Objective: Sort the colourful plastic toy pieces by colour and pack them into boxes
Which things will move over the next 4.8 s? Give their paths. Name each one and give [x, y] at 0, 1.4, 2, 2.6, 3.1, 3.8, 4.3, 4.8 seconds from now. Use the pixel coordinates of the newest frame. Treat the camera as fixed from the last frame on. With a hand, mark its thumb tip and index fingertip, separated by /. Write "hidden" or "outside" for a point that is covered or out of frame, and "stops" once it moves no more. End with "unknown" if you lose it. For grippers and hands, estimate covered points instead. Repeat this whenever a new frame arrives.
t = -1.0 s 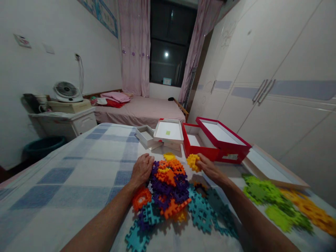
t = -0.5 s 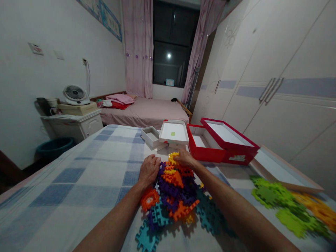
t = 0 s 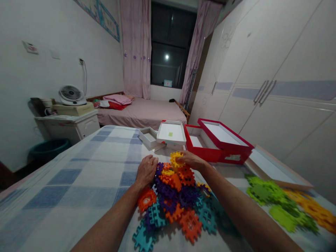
second bunch of yellow toy pieces: hidden [181, 168] [181, 168] [182, 163] [168, 168] [169, 163] [242, 166] [318, 212]

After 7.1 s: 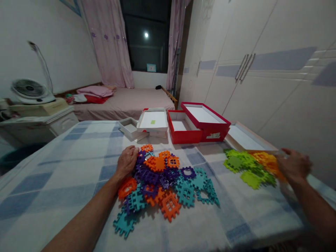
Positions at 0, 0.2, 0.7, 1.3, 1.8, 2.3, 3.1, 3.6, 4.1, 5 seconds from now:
purple ring toy piece: [188, 173] [188, 173] [189, 171] [173, 170] [196, 150] [204, 150] [203, 152] [203, 152] hidden hidden
orange window toy piece: [173, 162] [173, 162] [173, 162] [173, 162] [173, 162] [173, 162] [175, 140] [157, 159] hidden hidden
purple lattice toy piece: hidden hidden [167, 175] [167, 175] [167, 175] [167, 175] [167, 175] [165, 169] [192, 153] [198, 153]
right hand: [268, 148]/[264, 145] [221, 156]/[217, 152] [186, 164]/[188, 167] [169, 173]/[170, 172] [194, 144]/[197, 149] [205, 142]/[205, 142] [173, 142]/[174, 144] [164, 176]/[168, 162] [191, 149]/[191, 148] [162, 161]/[159, 158]

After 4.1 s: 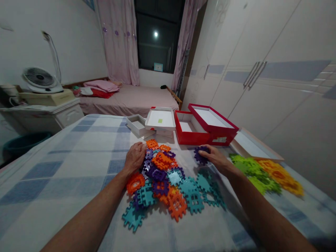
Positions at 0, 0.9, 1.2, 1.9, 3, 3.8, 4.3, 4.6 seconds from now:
bunch of purple toy pieces: [158, 173] [158, 173] [156, 169] [145, 164] [190, 146] [198, 156] stops
purple square toy piece: [161, 188] [161, 188] [161, 188] [161, 188] [161, 188] [161, 188] [161, 188] [166, 181]
left hand: [145, 145]/[147, 147] [143, 142]/[148, 146] [142, 142]/[148, 145] [142, 141]/[147, 145] [143, 138]/[148, 142] [149, 150]/[150, 146] [150, 150]/[151, 146] [155, 154]/[154, 149]
right hand: [199, 151]/[198, 150] [169, 160]/[166, 156] [162, 171]/[160, 167] [151, 165]/[152, 164] [188, 143]/[188, 138] [173, 148]/[172, 143] [178, 152]/[172, 149] [170, 188]/[163, 176]

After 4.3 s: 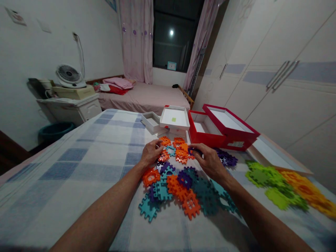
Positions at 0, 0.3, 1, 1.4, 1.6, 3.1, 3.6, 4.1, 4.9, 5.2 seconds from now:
purple square toy piece: [185, 179] [184, 178] [216, 156] [214, 159] hidden hidden hidden hidden hidden hidden
bunch of orange toy pieces: [182, 154] [182, 154] [182, 154] [182, 154] [181, 152] [187, 151] [195, 153] stops
orange toothed toy piece: [175, 185] [175, 185] [175, 185] [175, 185] [175, 185] [175, 185] [175, 185] [175, 185] [177, 186] [182, 180]
left hand: [163, 147]/[164, 143] [168, 152]/[167, 147] [168, 150]/[168, 148] [167, 146]/[168, 146] [167, 146]/[168, 146] [161, 137]/[164, 142] [155, 137]/[157, 137] [157, 137]/[160, 139] [159, 138]/[162, 141] [159, 138]/[162, 141]
right hand: [193, 152]/[187, 149] [185, 186]/[178, 173] [222, 151]/[216, 146] [217, 147]/[212, 143] [180, 154]/[176, 149] [188, 156]/[185, 149] [165, 144]/[163, 144] [164, 162]/[164, 159] [180, 199]/[179, 180] [187, 185]/[182, 171]

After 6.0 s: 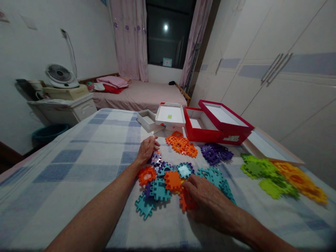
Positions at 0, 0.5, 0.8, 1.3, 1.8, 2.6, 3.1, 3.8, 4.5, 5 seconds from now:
orange four-pane toy piece: [186, 200] [175, 181] [175, 168] [185, 148] hidden hidden hidden hidden hidden hidden
yellow square toy piece: hidden hidden [179, 185] [179, 185] [175, 182] [175, 176] [173, 176] [238, 153] hidden hidden
orange ring toy piece: [147, 174] [147, 174] [147, 174] [147, 174] [147, 174] [147, 174] [147, 174] [150, 175] [151, 172] [149, 159]
left hand: [155, 136]/[159, 139] [156, 136]/[159, 139] [156, 136]/[159, 139] [156, 136]/[160, 139] [159, 136]/[159, 139] [157, 137]/[160, 140] [161, 134]/[162, 134] [147, 183]/[148, 172] [156, 179]/[153, 169] [148, 163]/[149, 160]
right hand: [191, 206]/[185, 195] [174, 191]/[170, 174] [182, 174]/[174, 164] [184, 157]/[182, 147] [180, 187]/[182, 188] [177, 191]/[177, 179] [177, 180]/[174, 180] [238, 158]/[236, 159] [267, 158]/[265, 155] [231, 162]/[227, 157]

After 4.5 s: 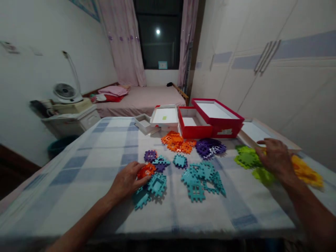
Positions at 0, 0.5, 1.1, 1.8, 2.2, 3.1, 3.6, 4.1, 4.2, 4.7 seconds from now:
orange ring toy piece: [146, 170] [143, 159] [146, 157] [149, 155] [149, 155] [148, 155] [159, 140] hidden hidden hidden
orange arched-window toy piece: hidden [144, 174] [144, 174] [146, 172] [143, 174] [146, 158] [159, 141] hidden hidden hidden
purple window toy piece: [151, 155] [151, 155] [151, 154] [162, 170] [162, 170] [162, 170] [162, 170] hidden hidden hidden
left hand: [149, 175]/[148, 168] [141, 162]/[143, 160] [156, 154]/[159, 146] [148, 171]/[153, 161] [142, 182]/[149, 170] [147, 162]/[155, 155] [160, 146]/[164, 136] [181, 167]/[186, 160] [180, 161]/[184, 158] [159, 161]/[163, 162]
right hand: [256, 147]/[255, 144] [221, 154]/[218, 150] [220, 156]/[216, 154] [220, 156]/[216, 154] [220, 156]/[216, 154] [221, 156]/[217, 154] [221, 156]/[217, 155] [220, 156]/[216, 154] [221, 156]/[217, 155] [214, 155]/[209, 153]

